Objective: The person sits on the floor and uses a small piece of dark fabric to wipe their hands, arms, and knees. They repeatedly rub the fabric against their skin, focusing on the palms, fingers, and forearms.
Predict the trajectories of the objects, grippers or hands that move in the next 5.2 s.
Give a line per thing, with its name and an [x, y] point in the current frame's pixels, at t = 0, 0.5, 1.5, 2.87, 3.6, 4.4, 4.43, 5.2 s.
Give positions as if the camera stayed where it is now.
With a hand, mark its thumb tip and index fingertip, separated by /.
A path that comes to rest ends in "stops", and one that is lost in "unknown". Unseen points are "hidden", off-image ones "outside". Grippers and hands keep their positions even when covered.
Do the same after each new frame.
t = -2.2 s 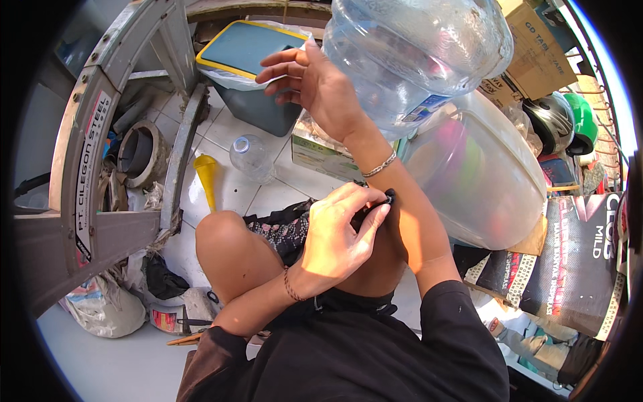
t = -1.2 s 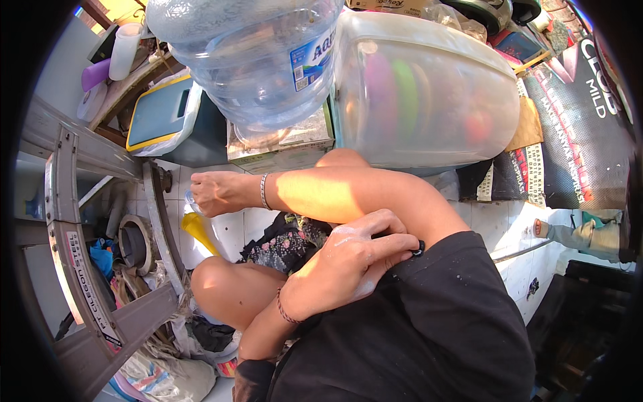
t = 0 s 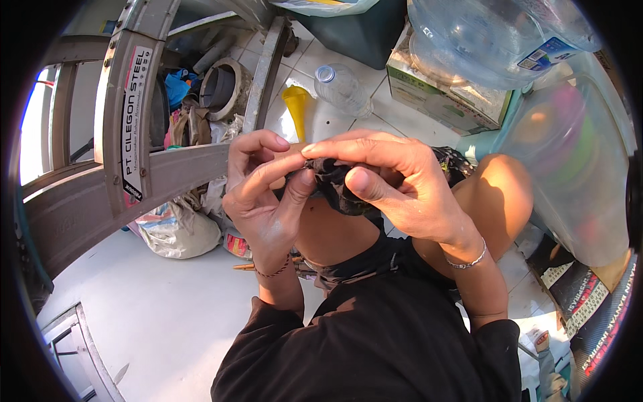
black floral cloth: [347, 189] [383, 166] [398, 167] [408, 161] [395, 154] [399, 163] stops
left hand: [323, 182]/[311, 160] [326, 142]/[322, 135] [339, 120]/[338, 128] [347, 117]/[343, 127] [362, 151]/[354, 124] [364, 150]/[356, 131] stops
right hand: [339, 184]/[312, 153] [332, 220]/[322, 206] [344, 190]/[337, 177] [361, 195]/[357, 182] [370, 179]/[375, 171] [357, 196]/[352, 184] [357, 200]/[352, 187] [356, 198]/[356, 184]

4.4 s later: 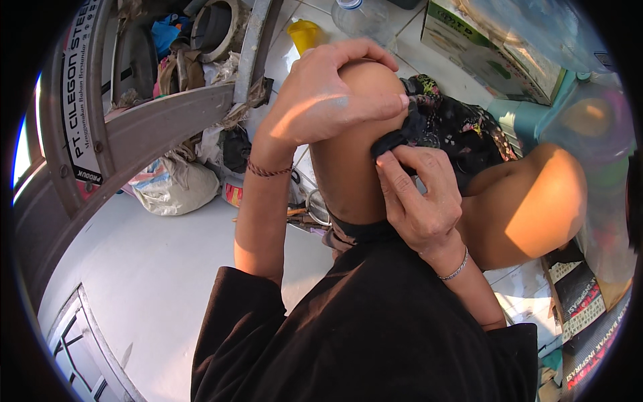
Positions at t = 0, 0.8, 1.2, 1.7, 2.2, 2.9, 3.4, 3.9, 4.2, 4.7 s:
black floral cloth: [445, 125] [446, 121] [444, 112] [444, 118] [444, 116] [444, 109] [446, 121] [436, 128] [434, 124] [432, 123]
left hand: [398, 100]/[387, 72] [404, 98]/[387, 72] [398, 96]/[387, 71] [398, 96]/[387, 70] [400, 96]/[388, 72] [396, 94]/[382, 71] [384, 90]/[369, 71] [361, 94]/[350, 74] [346, 95]/[336, 74] [346, 97]/[336, 76]
right hand: [384, 161]/[382, 147] [384, 160]/[388, 144] [389, 152]/[393, 135] [387, 158]/[389, 145] [387, 155]/[390, 140] [385, 159]/[388, 142] [404, 171]/[402, 157] [387, 202]/[383, 193] [381, 199]/[372, 186] [389, 211]/[379, 197]

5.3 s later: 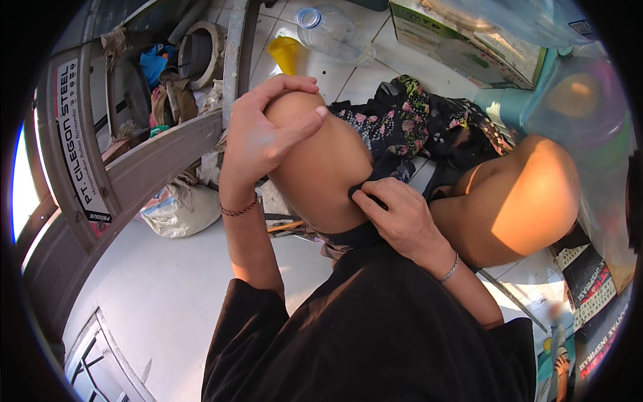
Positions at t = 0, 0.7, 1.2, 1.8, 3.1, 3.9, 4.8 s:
black floral cloth: [410, 126] [413, 125] [408, 127] [403, 145] [430, 200] [465, 163] [434, 220]
left hand: [320, 113]/[312, 93] [327, 109]/[317, 89] [335, 104]/[322, 91] outside outside outside outside
right hand: [371, 212]/[360, 197] [375, 204]/[367, 192] [375, 223]/[369, 213] [380, 219]/[382, 209] [430, 163]/[440, 148] [410, 203]/[424, 198] [410, 158]/[419, 143]

